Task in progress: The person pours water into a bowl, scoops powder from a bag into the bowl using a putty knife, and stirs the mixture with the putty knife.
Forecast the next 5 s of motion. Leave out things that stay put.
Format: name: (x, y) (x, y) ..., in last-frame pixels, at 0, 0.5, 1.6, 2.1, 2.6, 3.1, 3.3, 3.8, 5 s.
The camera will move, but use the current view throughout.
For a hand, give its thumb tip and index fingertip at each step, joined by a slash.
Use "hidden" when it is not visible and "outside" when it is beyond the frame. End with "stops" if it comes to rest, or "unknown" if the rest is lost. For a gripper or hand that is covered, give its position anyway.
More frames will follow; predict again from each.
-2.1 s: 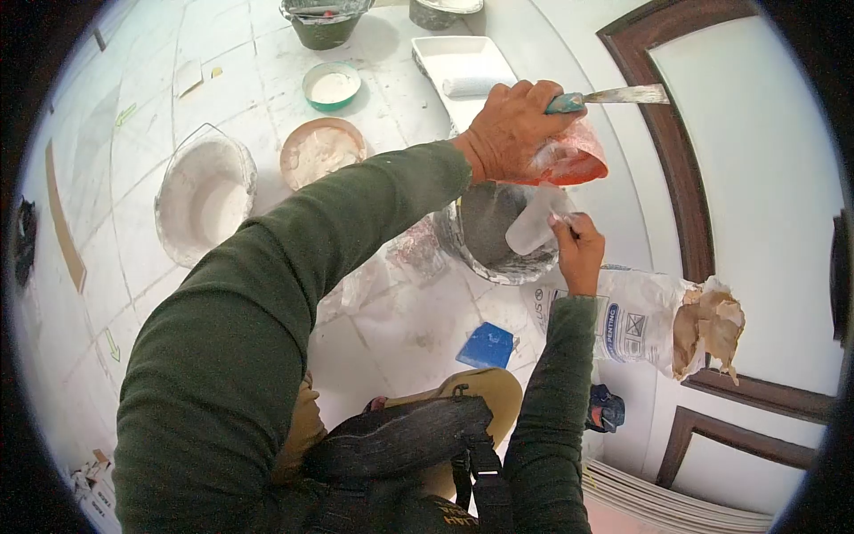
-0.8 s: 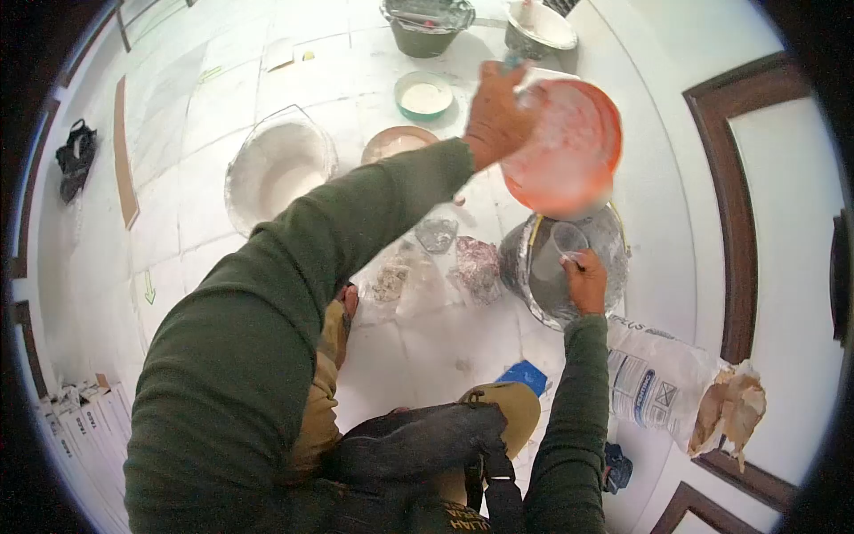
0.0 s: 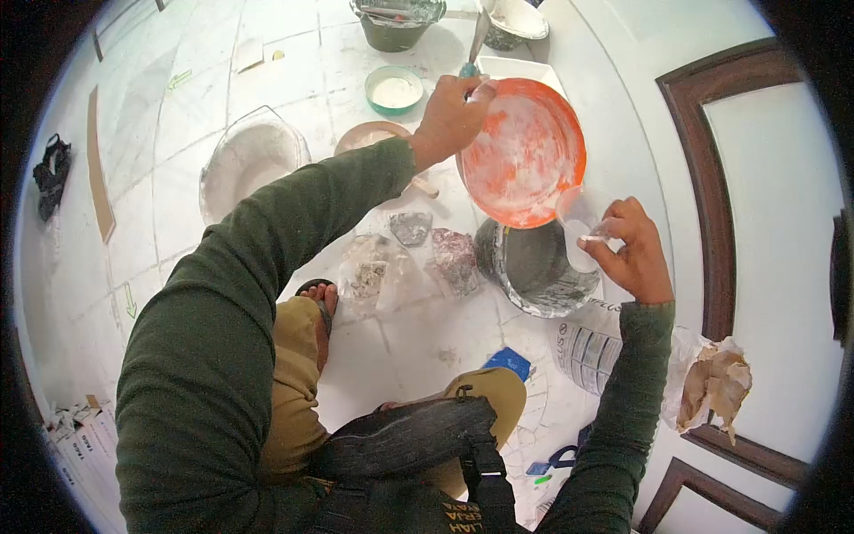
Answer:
orange plastic bowl: (522, 152) (509, 195) (463, 154) (435, 145) (480, 157) (487, 163) (485, 170) (486, 177) (486, 165)
putty knife with teal handle: (475, 51) (483, 98) (422, 61) (383, 55) (430, 66) (442, 68) (443, 74) (449, 79) (448, 62)
clear plastic measuring cup: (582, 227) (540, 222) (528, 241) (518, 244) (576, 232) (543, 202) (535, 204) (560, 199) hidden
left hand: (496, 86)/(483, 81) (494, 128)/(482, 149) (427, 82)/(422, 103) (387, 76)/(397, 95) (443, 88)/(441, 110) (449, 88)/(449, 113) (451, 94)/(447, 115) (455, 101)/(452, 125) (446, 79)/(454, 102)
right hand: (592, 246)/(603, 235) (552, 236)/(560, 230) (529, 247)/(535, 238) (520, 248)/(523, 242) (591, 249)/(601, 241) (557, 225)/(556, 216) (554, 218)/(552, 215) (569, 225)/(578, 213) (556, 300)/(587, 310)

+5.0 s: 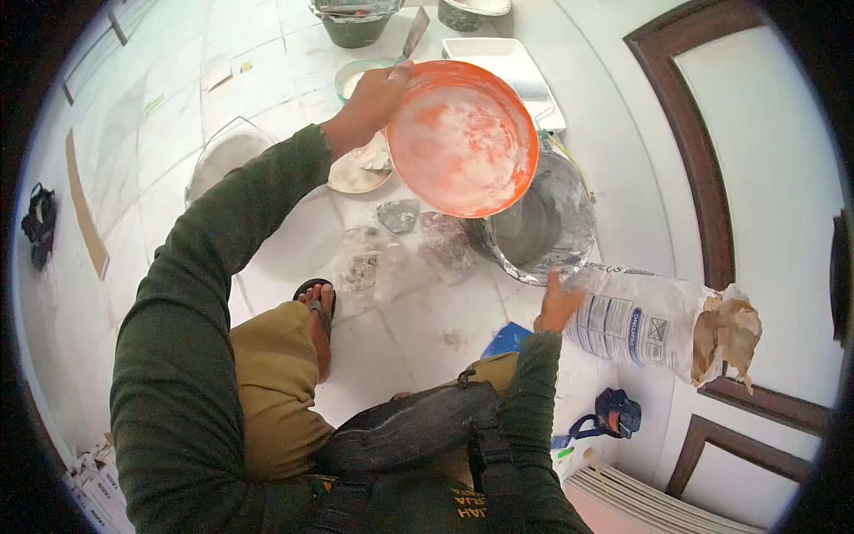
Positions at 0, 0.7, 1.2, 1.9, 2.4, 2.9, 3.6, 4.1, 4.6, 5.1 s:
orange plastic bowl: (462, 139) (499, 156) (526, 186) (576, 207) (646, 243) hidden hidden hidden hidden (829, 267)
putty knife with teal handle: (410, 44) (462, 52) (511, 76) (597, 106) (660, 92) hidden hidden hidden (742, 440) (687, 334)
left hand: (410, 61)/(421, 83) (457, 69)/(462, 96) (502, 91)/(499, 118) (581, 116)/(565, 137) (656, 110)/(633, 135) unknown
right hand: (552, 267)/(585, 274) (545, 291)/(570, 280) (554, 291)/(551, 285) (545, 319)/(539, 304) (568, 346)/(554, 327) (771, 472)/(766, 429) unknown

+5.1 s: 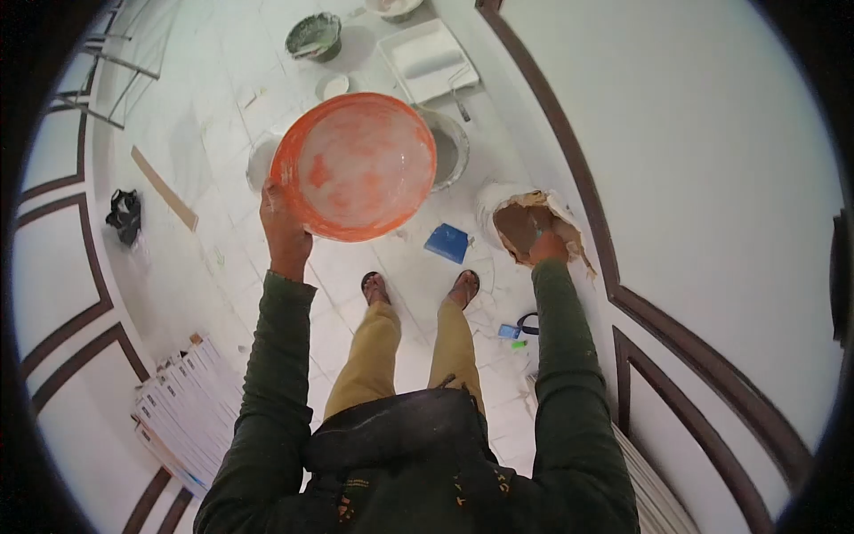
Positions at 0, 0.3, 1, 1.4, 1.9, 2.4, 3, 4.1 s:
orange plastic bowl: (354, 167) (383, 182) (337, 204) (354, 221) (369, 227) (396, 207) (449, 209) (470, 215)
putty knife with teal handle: (536, 230) hidden hidden hidden hidden (525, 231) (539, 245) (550, 249)
left hand: (267, 180)/(291, 165) (318, 192)/(328, 181) (287, 234)/(298, 218) (303, 246)/(311, 231) (310, 251)/(322, 234) (333, 229)/(350, 210) (385, 216)/(398, 198) (420, 217)/(427, 204)
right hand: (535, 247)/(540, 243) (533, 219)/(536, 220) (511, 218)/(511, 217) (508, 222)/(509, 222) (508, 228)/(516, 221) (526, 226)/(523, 229) (550, 253)/(545, 255) (561, 259)/(555, 261)

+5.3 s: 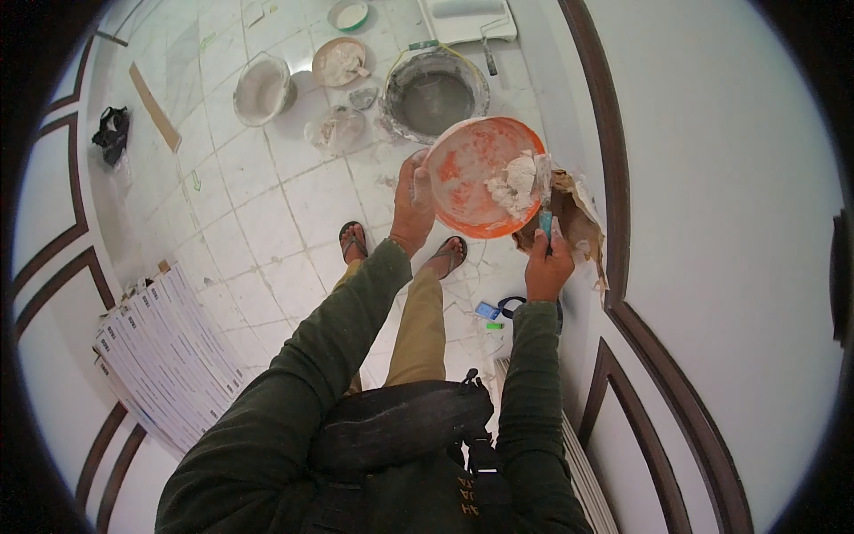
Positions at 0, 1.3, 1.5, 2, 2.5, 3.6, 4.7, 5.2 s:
orange plastic bowl: (486, 178) (422, 163) (418, 159) (419, 151) (421, 149) (450, 159) (466, 182) (468, 178)
putty knife with teal handle: (544, 207) hidden hidden hidden hidden (541, 231) (518, 227) (521, 226)
left hand: (420, 166)/(432, 152) (352, 170)/(370, 153) (352, 169)/(367, 152) (357, 164)/(367, 146) (348, 160)/(368, 141) (371, 165)/(390, 143) (395, 184)/(414, 160) (397, 179)/(416, 157)
right hand: (540, 233)/(550, 220) (545, 204)/(547, 200) (539, 209)/(541, 203) (526, 207)/(532, 203) (521, 206)/(525, 198) (549, 243)/(542, 242) (513, 254)/(524, 242) (511, 259)/(528, 242)

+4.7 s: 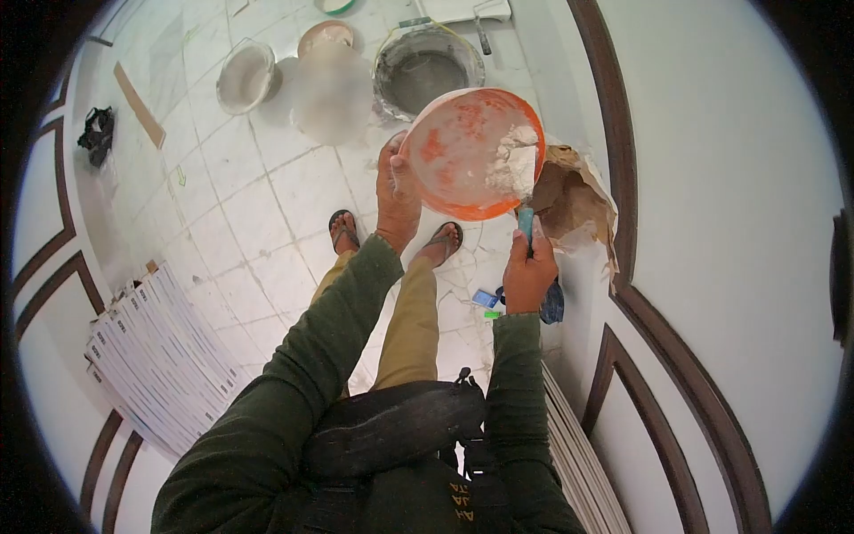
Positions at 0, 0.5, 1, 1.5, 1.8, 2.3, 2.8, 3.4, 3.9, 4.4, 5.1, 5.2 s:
orange plastic bowl: (471, 154) (473, 150) (444, 130) (388, 132) (386, 131) (402, 134) (411, 118) (457, 126) (475, 143) (485, 147) stops
putty knife with teal handle: (524, 204) (529, 202) (553, 220) hidden hidden hidden (531, 194) (547, 215) (566, 234) (540, 202) (527, 204) (528, 203)
left hand: (395, 155)/(413, 133) (397, 150)/(415, 130) (357, 137)/(380, 117) (335, 152)/(336, 137) (338, 154)/(340, 137) (329, 151)/(352, 131) (334, 136)/(353, 115) (370, 130)/(392, 110) (397, 141)/(418, 125) (411, 144)/(429, 127) stops
right hand: (520, 232)/(532, 220) (519, 237)/(536, 219) (556, 239)/(563, 239) (518, 175)/(529, 172) (522, 184)/(524, 180) (530, 197)/(529, 190) (538, 196)/(533, 197) (554, 226)/(547, 230) (575, 246)/(565, 253) (543, 223)/(538, 213) (519, 234)/(529, 224) (521, 232)/(534, 217)

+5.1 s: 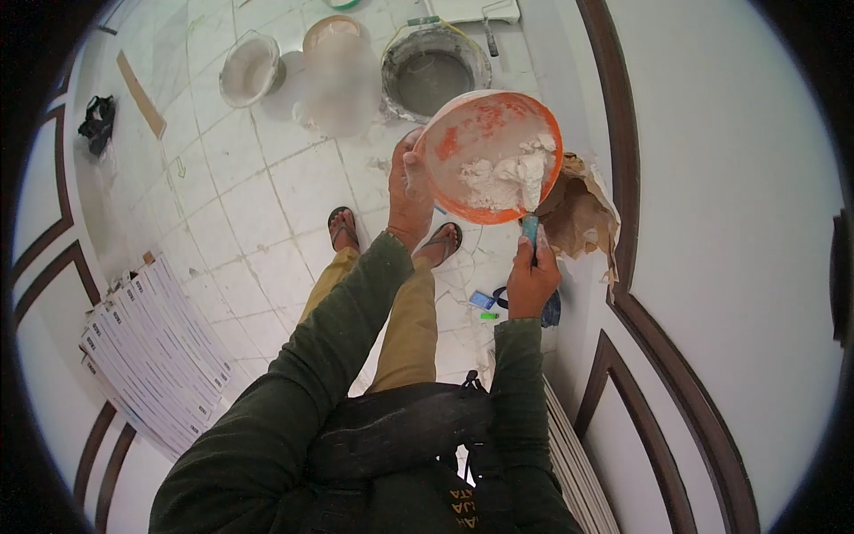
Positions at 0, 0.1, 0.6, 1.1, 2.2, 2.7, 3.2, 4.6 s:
orange plastic bowl: (488, 156) (488, 156) (486, 159) (484, 158) (400, 141) (382, 134) (392, 129) (472, 148)
putty knife with teal handle: (530, 214) (531, 213) (537, 211) (526, 216) hidden hidden hidden (566, 238)
left hand: (407, 152)/(429, 133) (406, 152)/(430, 133) (407, 154)/(428, 135) (405, 153)/(426, 134) (353, 160)/(346, 143) (300, 159)/(330, 141) (304, 164)/(324, 133) (383, 139)/(409, 122)
right hand: (521, 245)/(531, 234) (523, 243)/(537, 228) (528, 247)/(545, 231) (528, 255)/(535, 242) (540, 187)/(547, 185) (537, 192)/(536, 191) (532, 204)/(533, 201) (573, 258)/(561, 259)

